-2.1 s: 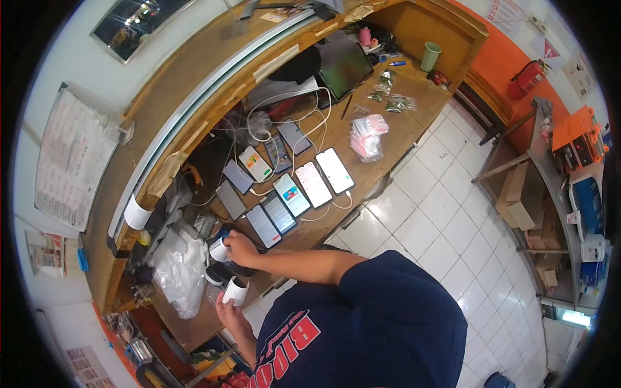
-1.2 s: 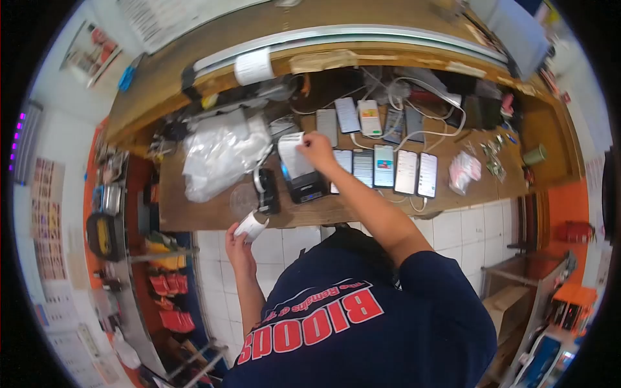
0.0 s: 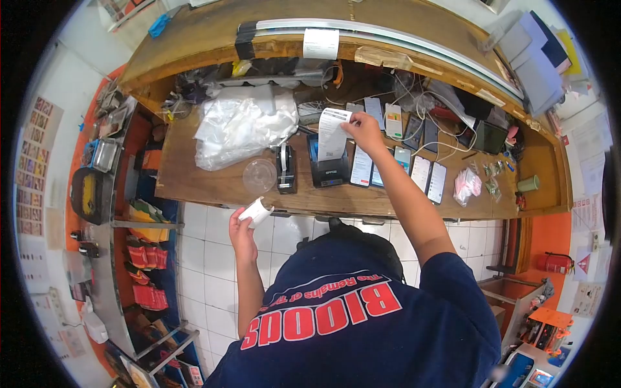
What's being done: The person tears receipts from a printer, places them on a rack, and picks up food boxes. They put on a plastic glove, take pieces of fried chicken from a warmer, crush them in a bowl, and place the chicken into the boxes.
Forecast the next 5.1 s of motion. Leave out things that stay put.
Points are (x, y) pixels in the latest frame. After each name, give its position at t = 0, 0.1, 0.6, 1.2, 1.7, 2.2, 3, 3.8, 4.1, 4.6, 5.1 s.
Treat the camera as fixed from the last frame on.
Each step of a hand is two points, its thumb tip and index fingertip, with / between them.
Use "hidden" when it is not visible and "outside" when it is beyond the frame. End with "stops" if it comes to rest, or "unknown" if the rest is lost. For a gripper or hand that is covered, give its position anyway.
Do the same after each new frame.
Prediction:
white printed receipt: (332, 134) (332, 134) (315, 182) (402, 56) (399, 66) (401, 54) (406, 55) (412, 57) (410, 56) (410, 57) (415, 61)
white receipt with dark header: (255, 212) (255, 213) (258, 215) (250, 214) (256, 205) (267, 195) (265, 197) (260, 191) (258, 200) (275, 197) (267, 188)
left hand: (249, 218)/(243, 208) (248, 218)/(242, 208) (251, 221)/(245, 210) (245, 221)/(236, 212) (250, 212)/(241, 204) (262, 201)/(252, 192) (260, 204)/(251, 195) (256, 197)/(246, 189) (253, 205)/(244, 197) (270, 202)/(261, 193) (266, 199)/(244, 186)
right hand: (343, 126)/(349, 124) (342, 126)/(350, 124) (310, 212)/(317, 206) (418, 49)/(432, 38) (414, 54)/(408, 47) (407, 62)/(413, 43) (411, 64)/(418, 44) (412, 62)/(422, 46) (413, 61)/(420, 45) (411, 61)/(421, 44) (319, 131)/(319, 128)

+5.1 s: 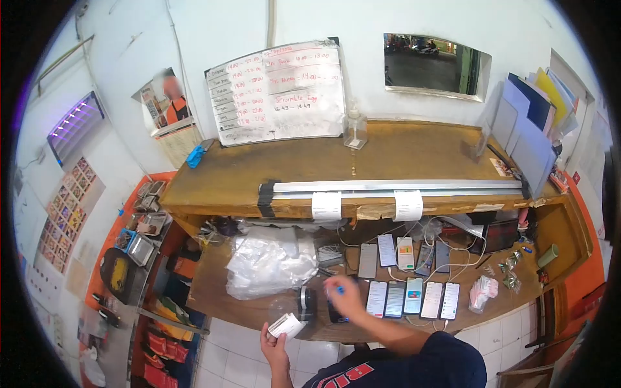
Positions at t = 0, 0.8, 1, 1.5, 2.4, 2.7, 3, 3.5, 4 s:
white receipt with dark header: (285, 327) (212, 375) (194, 368) (142, 362) hidden hidden hidden hidden hidden
left hand: (284, 335)/(266, 323) (209, 380)/(196, 371) (194, 376)/(183, 372) (143, 368)/(139, 369) unknown
right hand: (327, 288)/(327, 284) (215, 380)/(221, 374) (197, 371)/(206, 365) (155, 339)/(150, 331) unknown

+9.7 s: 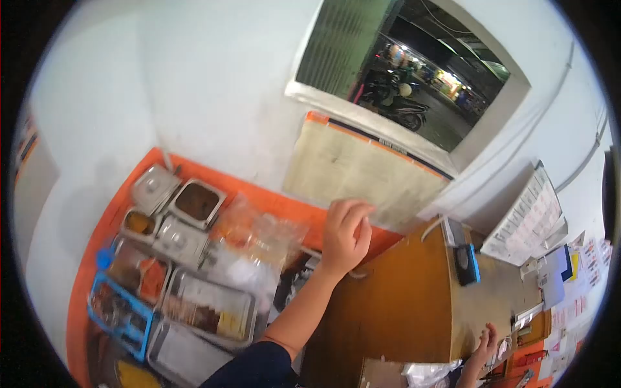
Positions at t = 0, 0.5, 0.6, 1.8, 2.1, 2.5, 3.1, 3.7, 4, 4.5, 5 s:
left hand: (364, 219)/(370, 208) (382, 126)/(381, 120) (384, 127)/(382, 122) (386, 127)/(385, 119) (385, 127)/(385, 119) (383, 129)/(382, 118) outside outside unknown
right hand: (486, 333)/(489, 326) (483, 326)/(488, 323) (483, 324)/(487, 323) (484, 336)/(485, 334) (480, 340)/(483, 336) (451, 385)/(456, 382) unknown

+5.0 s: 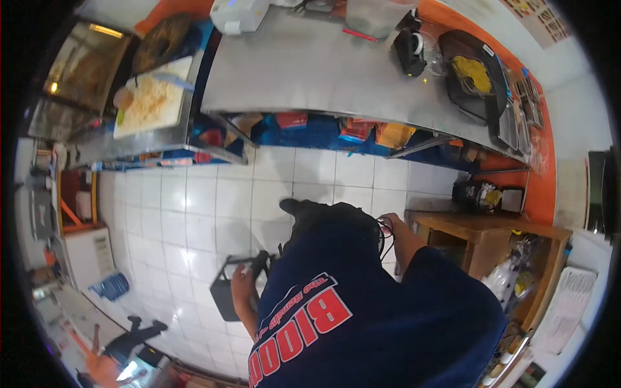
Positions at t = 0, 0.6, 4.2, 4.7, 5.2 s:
left hand: (250, 271)/(243, 265) (190, 243)/(186, 237) unknown
right hand: (378, 216)/(378, 218) (340, 194)/(340, 194) unknown

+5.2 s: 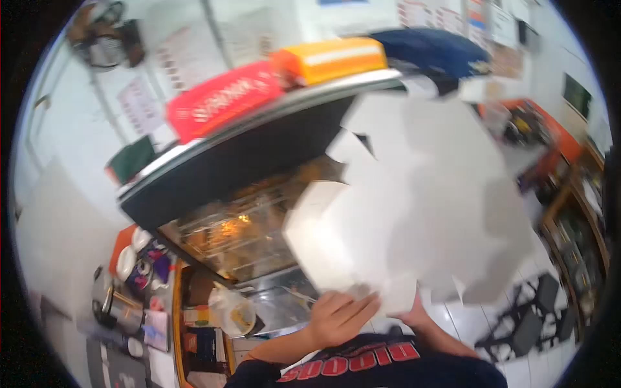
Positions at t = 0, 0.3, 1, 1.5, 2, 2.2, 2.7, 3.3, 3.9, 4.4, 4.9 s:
red and green food box: (408, 199) (419, 252) (449, 200) (433, 267) (397, 340) (384, 386) outside outside outside outside outside
flat food box with white inside: hidden hidden (484, 210) (470, 196) (470, 196) (470, 196) hidden hidden hidden hidden hidden
left hand: (360, 310)/(371, 297) (413, 317)/(418, 306) (443, 240)/(442, 240) (430, 282)/(430, 285) (409, 355)/(408, 351) outside/(399, 382) outside unknown
right hand: (386, 305)/(393, 279) (417, 306)/(417, 290) (496, 242)/(492, 235) (494, 213)/(492, 215) (400, 337)/(386, 334) (392, 383)/(383, 385) outside outside outside outside outside

